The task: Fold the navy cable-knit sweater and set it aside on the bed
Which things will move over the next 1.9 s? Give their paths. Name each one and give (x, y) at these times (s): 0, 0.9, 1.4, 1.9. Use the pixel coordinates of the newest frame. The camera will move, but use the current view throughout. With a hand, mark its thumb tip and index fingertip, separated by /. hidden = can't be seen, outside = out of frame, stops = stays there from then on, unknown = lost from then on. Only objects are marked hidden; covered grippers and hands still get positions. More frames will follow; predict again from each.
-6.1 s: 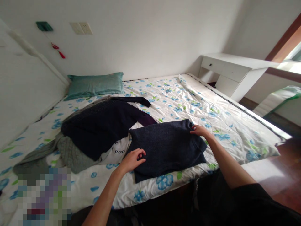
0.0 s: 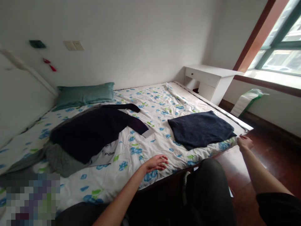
right hand: (239, 139)/(238, 137) (159, 159)/(156, 158) stops

